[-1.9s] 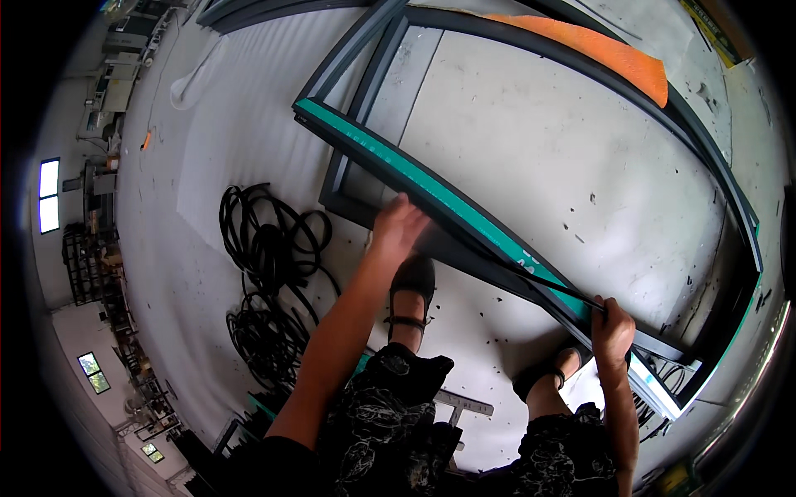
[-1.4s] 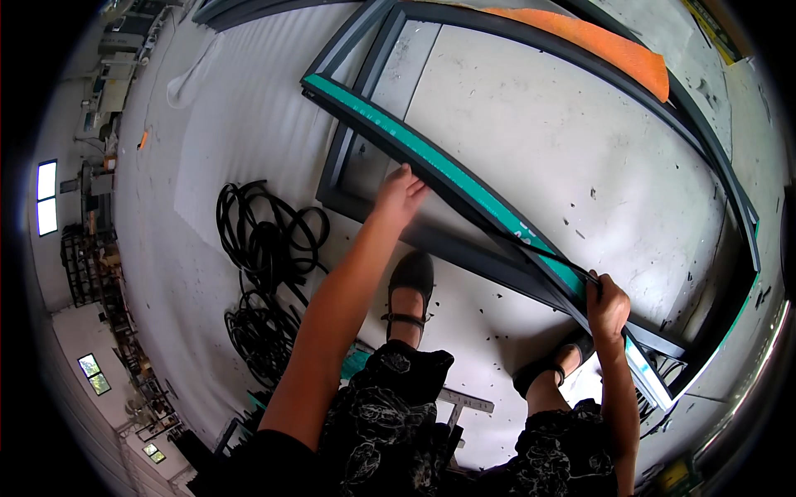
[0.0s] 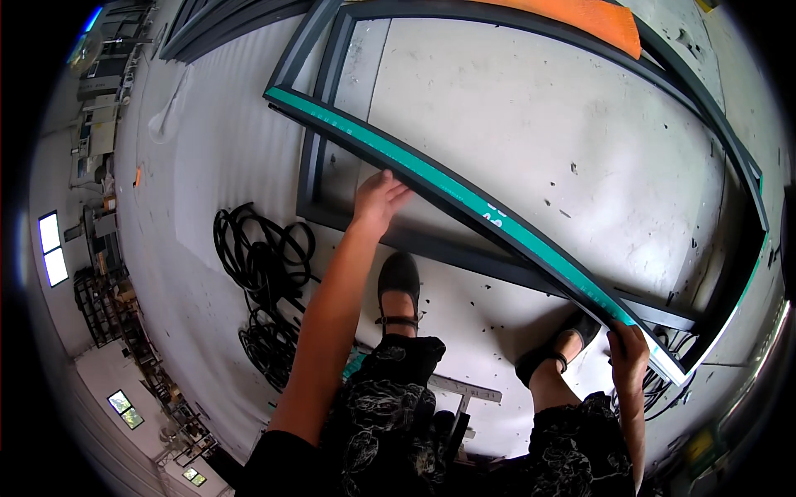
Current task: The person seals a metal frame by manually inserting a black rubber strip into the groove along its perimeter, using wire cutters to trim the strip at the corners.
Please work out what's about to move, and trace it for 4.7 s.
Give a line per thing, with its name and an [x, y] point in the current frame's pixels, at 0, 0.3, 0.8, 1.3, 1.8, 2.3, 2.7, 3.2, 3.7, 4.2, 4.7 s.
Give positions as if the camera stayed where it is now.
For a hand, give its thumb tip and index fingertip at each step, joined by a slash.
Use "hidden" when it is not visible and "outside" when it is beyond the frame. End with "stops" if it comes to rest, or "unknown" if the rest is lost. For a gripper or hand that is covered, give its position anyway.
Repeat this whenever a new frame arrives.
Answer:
dark metal frame with green tape: [466, 195] [464, 200] [482, 209] [496, 219] [504, 222] [509, 230] [511, 232] [534, 247] [539, 253] [544, 255] [542, 259]
black rubber sealing strip: [582, 307] [578, 307] [586, 311] [589, 314] [591, 316] [586, 313] [590, 318] [601, 333] [598, 328] [598, 327] [594, 332]
left hand: [389, 170]/[398, 172] [396, 174]/[404, 176] [423, 190]/[423, 194] [448, 208]/[448, 212] [469, 218]/[464, 223] [488, 235]/[483, 245] [428, 194]/[426, 203] [459, 247]/[455, 233] [482, 257]/[489, 240] [494, 266]/[504, 248] [502, 280]/[517, 258]
right hand: [614, 337]/[616, 326] [612, 338]/[615, 327] [613, 344]/[619, 335] [613, 345]/[618, 337] [614, 348]/[619, 342] [608, 347]/[613, 341] [610, 352]/[616, 343] [607, 354]/[615, 346] [609, 356]/[614, 351] [609, 354]/[614, 350] [608, 361]/[613, 356]

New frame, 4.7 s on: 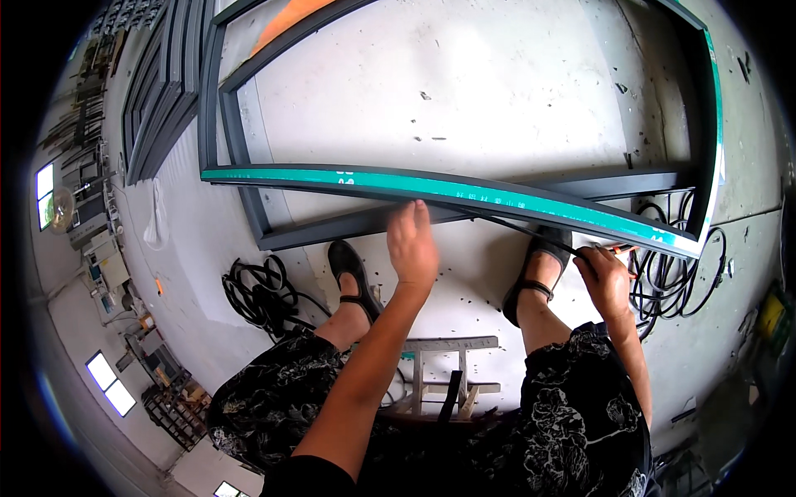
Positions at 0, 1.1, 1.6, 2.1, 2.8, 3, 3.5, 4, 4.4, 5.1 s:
dark metal frame with green tape: [448, 190] [456, 191] [463, 192] [462, 191] [470, 194] [463, 193] [465, 196] [433, 234] [423, 182] [401, 118]
black rubber sealing strip: [541, 236] [554, 228] [563, 233] [566, 234] [572, 237] [568, 241] [630, 242] [591, 279] [588, 263] [568, 280]
left hand: [418, 227]/[418, 201] [457, 234]/[465, 209] [475, 236]/[479, 212] [495, 239]/[502, 213] [505, 243]/[517, 221] [454, 233]/[467, 212] [318, 234]/[304, 219] [437, 203]/[434, 215] [453, 156]/[442, 177] [405, 156]/[396, 152]
right hand: [581, 261]/[585, 254] [590, 251]/[594, 246] [588, 252]/[593, 245] [586, 251]/[590, 246] [583, 250]/[591, 253] [581, 257]/[588, 257] [637, 246]/[645, 231] [604, 286]/[615, 278] [611, 264]/[619, 267] [579, 309]/[584, 282]

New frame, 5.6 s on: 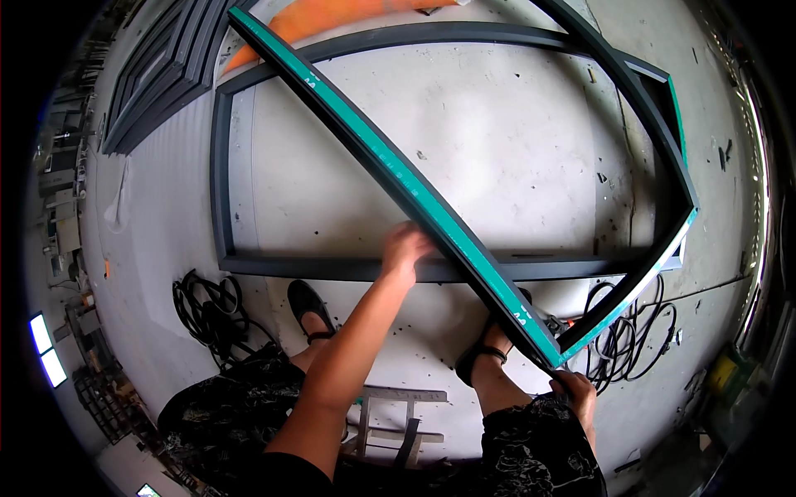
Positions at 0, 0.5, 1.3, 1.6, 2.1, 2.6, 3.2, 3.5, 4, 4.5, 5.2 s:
dark metal frame with green tape: [388, 168] [366, 132] [358, 129] [369, 130] [358, 97] [357, 101] [362, 105] [357, 103] [361, 104] [358, 109] [376, 121]
black rubber sealing strip: [545, 370] [504, 365] [460, 352] [470, 351] [449, 337] [451, 345] [451, 339] [447, 341] [455, 333] [460, 336] [461, 342]
left hand: [419, 219]/[426, 224] [373, 181]/[379, 181] [382, 199]/[389, 203] [398, 212]/[404, 214] [378, 179]/[387, 181] [385, 188]/[393, 195] [397, 210]/[403, 212] [398, 225]/[405, 223] [407, 240]/[411, 239] [413, 261]/[420, 262] [440, 281]/[443, 282]
right hand: [552, 385]/[557, 375] [524, 386]/[526, 373] [514, 398]/[512, 384] [514, 394]/[511, 381] [492, 374]/[487, 360] [488, 387]/[482, 368] [487, 383]/[482, 367] [483, 382]/[477, 365] [487, 369]/[482, 355] stops

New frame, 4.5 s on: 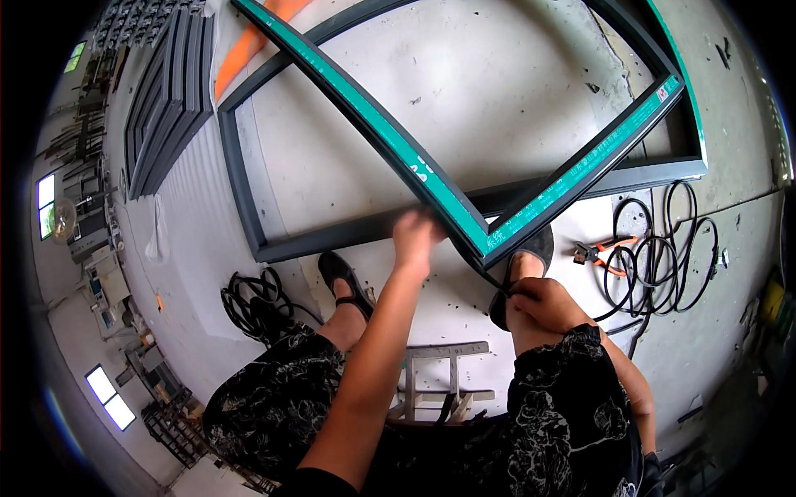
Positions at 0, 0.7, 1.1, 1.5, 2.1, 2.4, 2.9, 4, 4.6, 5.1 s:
dark metal frame with green tape: [340, 83] [355, 87] [328, 77] [326, 78] [329, 83] [337, 104] stops
black rubber sealing strip: [486, 276] [488, 282] [452, 260] [442, 261] [461, 292] [470, 301] [464, 301] [456, 288] [452, 284] [455, 292]
orange-handled wire cutters: [595, 253] [595, 253] [595, 253] [595, 253] [595, 253] [595, 252] [624, 241] [444, 245] [436, 243] [460, 246]
left hand: [429, 209]/[436, 209] [458, 224]/[463, 225] [396, 193]/[402, 193] [407, 207]/[410, 203] [423, 245]/[436, 246] [414, 249]/[427, 249] [426, 248]/[438, 252] [437, 253]/[442, 254] stops
right hand: [517, 303]/[513, 296] [516, 305]/[514, 298] [471, 289]/[469, 272] [458, 289]/[450, 287] [477, 279]/[474, 270] [607, 255]/[607, 239] [638, 257]/[642, 238] [493, 265]/[483, 243] [489, 260]/[476, 240] [511, 258]/[504, 243]

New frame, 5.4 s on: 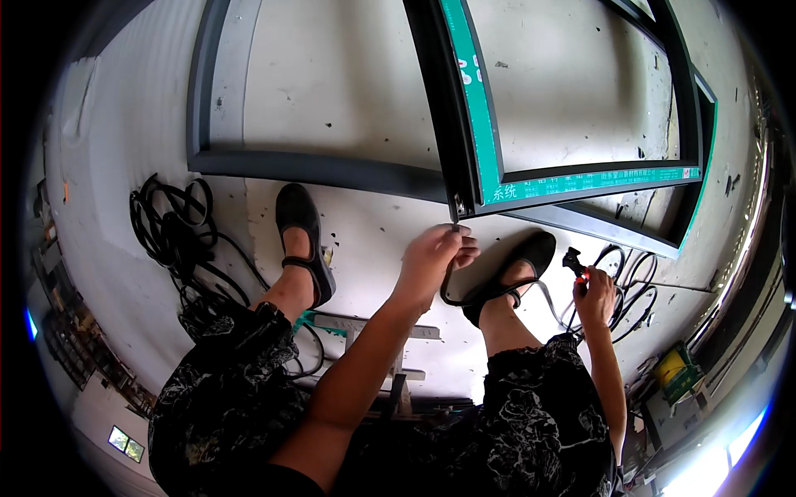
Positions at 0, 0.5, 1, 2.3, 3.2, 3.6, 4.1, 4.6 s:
dark metal frame with green tape: [453, 27] [453, 27] [451, 22] [451, 26] [452, 26] [450, 23] [299, 3] outside
black rubber sealing strip: [448, 296] [464, 258] [467, 251] [481, 217] [498, 214] [534, 209] [449, 215] [470, 181]
left hand: [457, 235]/[467, 236] [457, 230]/[457, 234] [442, 198]/[451, 200] [444, 215]/[450, 213] [460, 216]/[465, 215] [471, 212]/[473, 207] [308, 196]/[311, 198] [243, 183]/[248, 190]
right hand: [579, 284]/[588, 270] [459, 293]/[458, 282] [482, 271]/[467, 279] [505, 225]/[512, 220] [528, 224]/[534, 215] [585, 221]/[594, 211] [567, 250]/[572, 232] [615, 214]/[618, 199]

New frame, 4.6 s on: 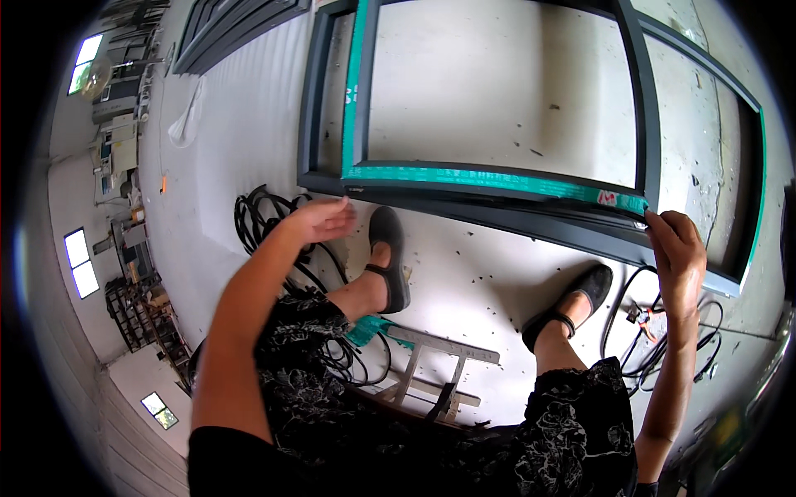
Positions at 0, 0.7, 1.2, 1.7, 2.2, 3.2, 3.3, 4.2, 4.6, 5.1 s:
dark metal frame with green tape: [361, 43] [339, 52] [340, 53] [343, 57] [337, 59] [337, 61] [338, 60] [327, 65] [333, 60] [335, 60]
black rubber sealing strip: [522, 206] [470, 240] [486, 233] [481, 227] [488, 228] [500, 242] [501, 238] [511, 243] [521, 243] [527, 242]
left hand: [345, 201]/[348, 207] [340, 199]/[347, 198] [333, 199]/[340, 198] [339, 198]/[346, 196] [345, 200]/[351, 199] [360, 203]/[365, 202] [364, 203]/[369, 202] [387, 210]/[391, 210] [400, 211]/[404, 211] [421, 217]/[425, 217]
right hand: [655, 233]/[654, 217] [580, 214]/[590, 210] [614, 287]/[614, 268] [611, 263]/[609, 257] [606, 267]/[606, 259] [608, 275]/[604, 270] [610, 273]/[605, 268] [596, 274]/[595, 265] stops

